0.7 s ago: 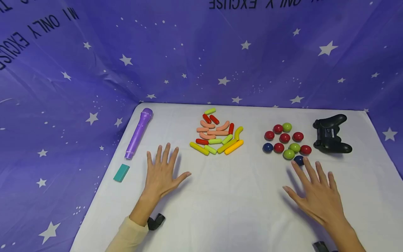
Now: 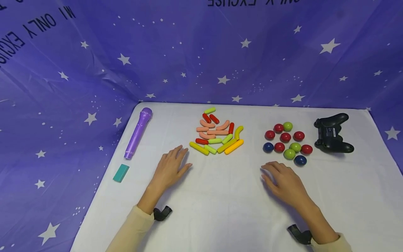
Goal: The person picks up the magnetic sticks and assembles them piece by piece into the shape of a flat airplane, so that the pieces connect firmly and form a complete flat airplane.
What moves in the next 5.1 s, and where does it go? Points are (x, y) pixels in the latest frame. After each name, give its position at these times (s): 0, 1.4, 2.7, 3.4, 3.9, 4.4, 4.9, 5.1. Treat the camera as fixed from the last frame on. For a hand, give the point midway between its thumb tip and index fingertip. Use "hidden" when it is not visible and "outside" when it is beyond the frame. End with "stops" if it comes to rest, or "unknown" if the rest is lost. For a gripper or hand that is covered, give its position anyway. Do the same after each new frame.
pink curved magnetic stick: (207, 137) (199, 159) (207, 185) (210, 188) stops
pink curved magnetic stick: (224, 127) (224, 127) (222, 144) (222, 164) (218, 167) (214, 169) (216, 168) (219, 164)
left hand: (188, 157) (194, 157) (207, 192) (209, 196) stops
right hand: (262, 173) (235, 138) (222, 144) (221, 166) (218, 170) (214, 172) (218, 171) (220, 169)

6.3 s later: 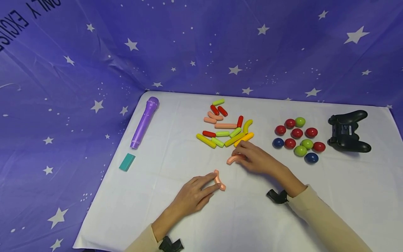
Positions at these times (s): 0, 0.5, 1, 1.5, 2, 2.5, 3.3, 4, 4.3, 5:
pink curved magnetic stick: (234, 158) (223, 164) (224, 165) (224, 165) (220, 160) (219, 161) (219, 160) (217, 159) stops
short lime green magnetic stick: (217, 142) (217, 142) (217, 142) (217, 142) (217, 142) (218, 142) (237, 155) (233, 156) stops
left hand: (216, 191) (216, 191) (217, 191) (217, 186) (215, 180) (212, 178) stops
right hand: (233, 161) (224, 167) (224, 167) (223, 167) (231, 150) (220, 149) (237, 158) (233, 158) (232, 156) (233, 134)

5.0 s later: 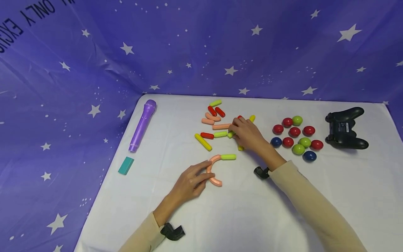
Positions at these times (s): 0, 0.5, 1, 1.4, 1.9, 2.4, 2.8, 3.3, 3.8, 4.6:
short lime green magnetic stick: (232, 134) (238, 158) (231, 184) (231, 184) (230, 185) stops
dark blue magnetic ball: (276, 142) (276, 142) (276, 142) (276, 142) (276, 142) (276, 142) (276, 142) (277, 142) (260, 158) (245, 161)
left hand: (209, 179) (210, 178) (212, 179) (212, 179) (213, 181) (215, 185) stops
right hand: (231, 135) (235, 161) (228, 187) (231, 174) (235, 170) (234, 172) (234, 171) (275, 146) (257, 160) (238, 165)

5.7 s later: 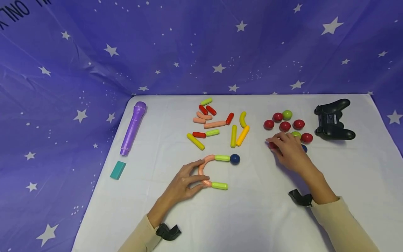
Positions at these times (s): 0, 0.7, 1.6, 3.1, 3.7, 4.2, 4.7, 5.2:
red magnetic ball: (272, 143) (233, 183) (233, 184) stops
lime green magnetic ball: (289, 143) (289, 143) (289, 143) (309, 150) (305, 144) stops
right hand: (269, 148) (228, 187) (226, 188) (310, 171) (287, 163) (240, 146) (217, 135) (213, 134)

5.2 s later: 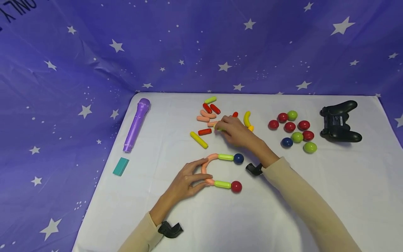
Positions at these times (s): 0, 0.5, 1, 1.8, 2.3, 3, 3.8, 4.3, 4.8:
short lime green magnetic stick: (219, 128) (251, 132) (236, 129) (224, 130) (240, 145) stops
dark blue magnetic ball: (286, 143) (286, 143) (286, 143) (286, 143) (286, 143) (286, 143) (252, 139) (246, 132) (243, 136)
yellow curved magnetic stick: (247, 119) (247, 119) (243, 115) (232, 113) (236, 116) stops
long orange-yellow magnetic stick: (251, 128) (251, 128) (232, 134) (224, 137) (227, 133) stops
long yellow magnetic stick: (238, 135) (238, 135) (225, 131) (218, 134) (220, 131) stops
short red magnetic stick: (236, 115) (236, 115) (236, 115) (226, 113) stops
right hand: (217, 133) (247, 131) (233, 129) (220, 130) (239, 143) (251, 138) (247, 140) (241, 145) (239, 143)

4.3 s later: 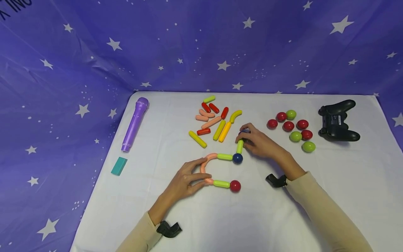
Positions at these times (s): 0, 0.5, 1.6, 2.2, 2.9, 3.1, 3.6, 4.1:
yellow curved magnetic stick: (235, 115) (235, 115) (239, 122) (240, 121) (241, 125) (239, 126) (239, 128) (242, 126)
right hand: (239, 144) (238, 142) (237, 124) (237, 124) (239, 125) (239, 125) (238, 127) (242, 125)

